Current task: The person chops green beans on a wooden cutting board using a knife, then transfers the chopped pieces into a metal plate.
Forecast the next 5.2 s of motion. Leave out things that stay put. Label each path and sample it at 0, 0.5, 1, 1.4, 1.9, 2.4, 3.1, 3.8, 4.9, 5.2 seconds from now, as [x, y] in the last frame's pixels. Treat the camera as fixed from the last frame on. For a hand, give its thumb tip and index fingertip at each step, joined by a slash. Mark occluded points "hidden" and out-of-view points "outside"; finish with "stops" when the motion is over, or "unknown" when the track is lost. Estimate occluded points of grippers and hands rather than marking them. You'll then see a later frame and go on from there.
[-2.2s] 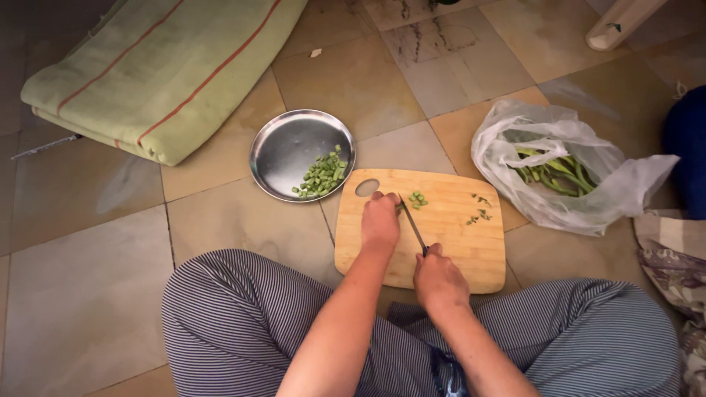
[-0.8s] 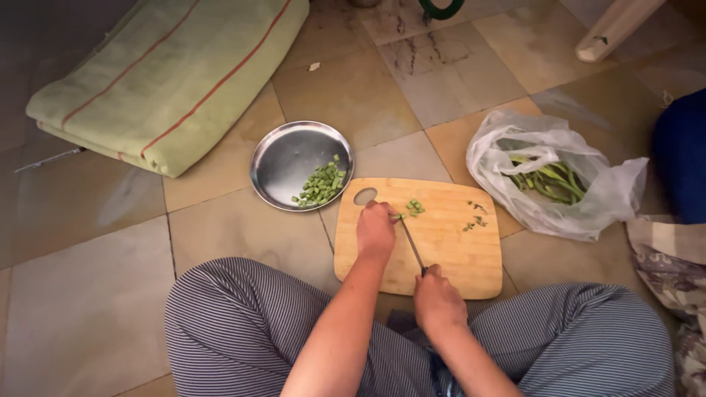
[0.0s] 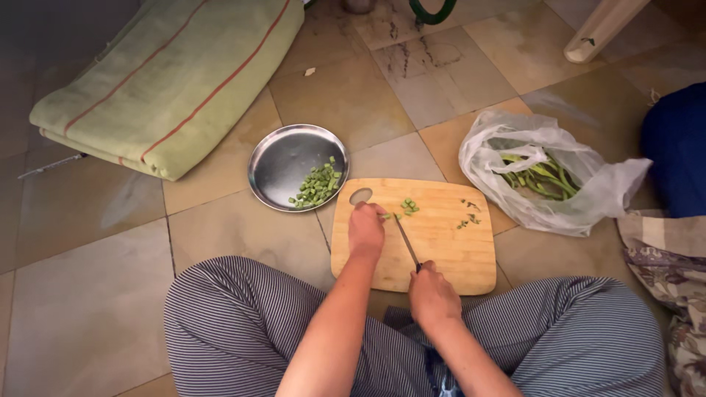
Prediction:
black-handled knife: [411, 251] [414, 242] [410, 246] [409, 246] [409, 249] [409, 248] [404, 238] [408, 251] [420, 246] [420, 245]
left hand: [378, 219]/[382, 214] [387, 218]/[389, 213] [387, 219]/[390, 216] [388, 220]/[390, 215] [386, 215]/[391, 214] [388, 216]/[390, 216] [386, 219]/[389, 215] [384, 218]/[388, 215] [398, 210]/[398, 197] [385, 216]/[385, 205]
right hand: [414, 272]/[427, 276] [414, 264]/[430, 269] [410, 266]/[427, 272] [410, 266]/[425, 272] [410, 268]/[424, 272] [410, 267]/[424, 270] [404, 257]/[419, 260] [412, 270]/[423, 274] [421, 264]/[437, 271] [420, 264]/[436, 272]

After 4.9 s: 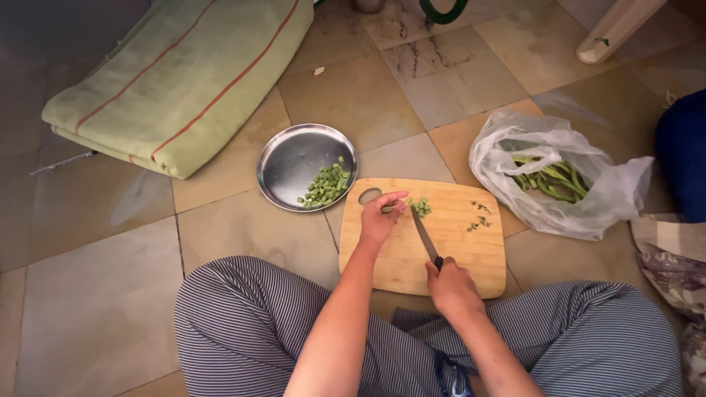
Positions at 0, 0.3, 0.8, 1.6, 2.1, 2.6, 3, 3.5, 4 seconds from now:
black-handled knife: [429, 245] [429, 244] [423, 247] [418, 247] [409, 228] [420, 258] [423, 245] [426, 241] [419, 247]
left hand: [406, 208]/[406, 195] [393, 214]/[393, 204] [398, 217]/[395, 203] [395, 216]/[397, 213] stops
right hand: [430, 263]/[445, 270] [429, 263]/[445, 271] [422, 264]/[439, 272] [419, 265]/[433, 270] [414, 246]/[422, 247] [423, 281]/[437, 284] [423, 264]/[437, 267] [426, 260]/[443, 268] [420, 264]/[435, 270]

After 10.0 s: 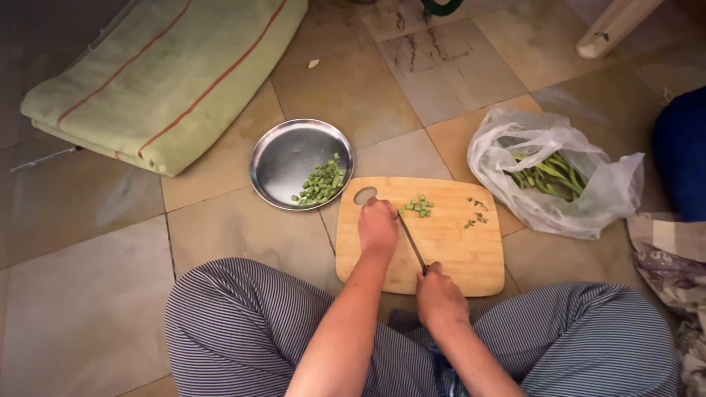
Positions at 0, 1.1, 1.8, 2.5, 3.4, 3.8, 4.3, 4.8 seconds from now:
right hand: [419, 275]/[435, 279] [417, 261]/[432, 265] [421, 265]/[437, 274] [417, 267]/[433, 272] [415, 267]/[429, 270] [416, 270]/[431, 273] [420, 280]/[435, 283] [416, 267]/[432, 270]

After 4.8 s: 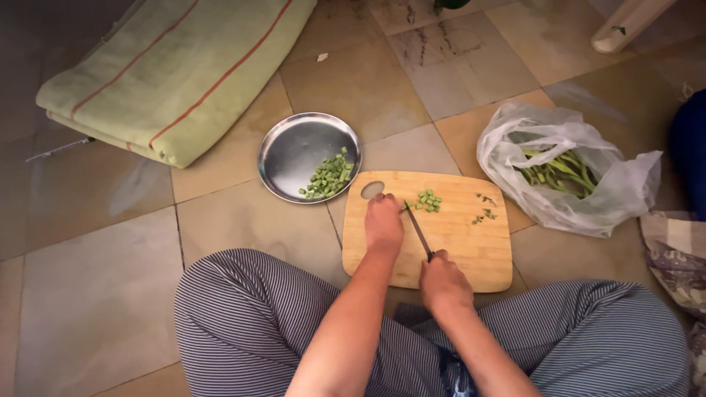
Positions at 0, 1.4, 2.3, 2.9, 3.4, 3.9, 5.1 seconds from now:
black-handled knife: [422, 239] [425, 241] [414, 245] [414, 233] [425, 250] [503, 229] [511, 222]
left hand: [394, 215]/[397, 208] [397, 210]/[399, 210] [399, 213]/[396, 210] [399, 215]/[394, 209] [396, 216]/[393, 209] [415, 210]/[421, 209] [453, 221]/[456, 212]
right hand: [424, 261]/[440, 264] [425, 261]/[443, 268] [424, 266]/[429, 269] [423, 256]/[429, 254] [428, 272]/[442, 275] [498, 257]/[504, 262] [501, 243]/[503, 254]

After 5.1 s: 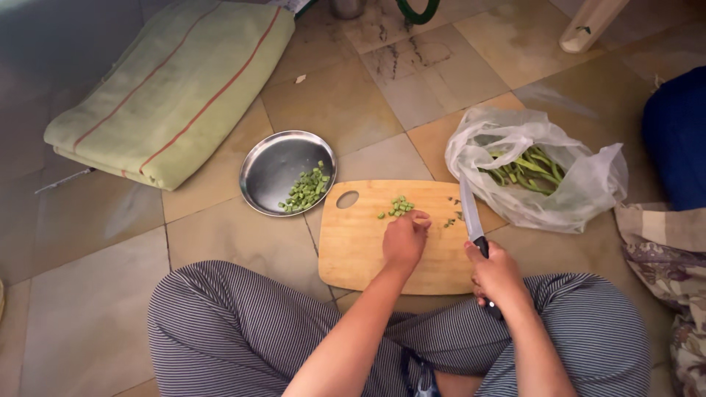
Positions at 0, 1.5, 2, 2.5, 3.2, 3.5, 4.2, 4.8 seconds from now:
black-handled knife: [473, 224] [446, 246] [439, 245] [438, 247] [435, 250] [435, 251] [460, 240] [463, 254]
left hand: [424, 227]/[426, 218] [408, 194]/[416, 196] [405, 198]/[410, 196] [404, 201]/[410, 196] [399, 204]/[406, 208] [399, 205]/[407, 212] [416, 233]/[413, 230] [403, 233]/[402, 228]
right hand: [464, 245]/[469, 256] [464, 260]/[464, 286] [457, 257]/[456, 285] [451, 259]/[451, 284] [449, 263]/[451, 289] [447, 265]/[450, 289] [462, 253]/[457, 260] [465, 275]/[470, 285]

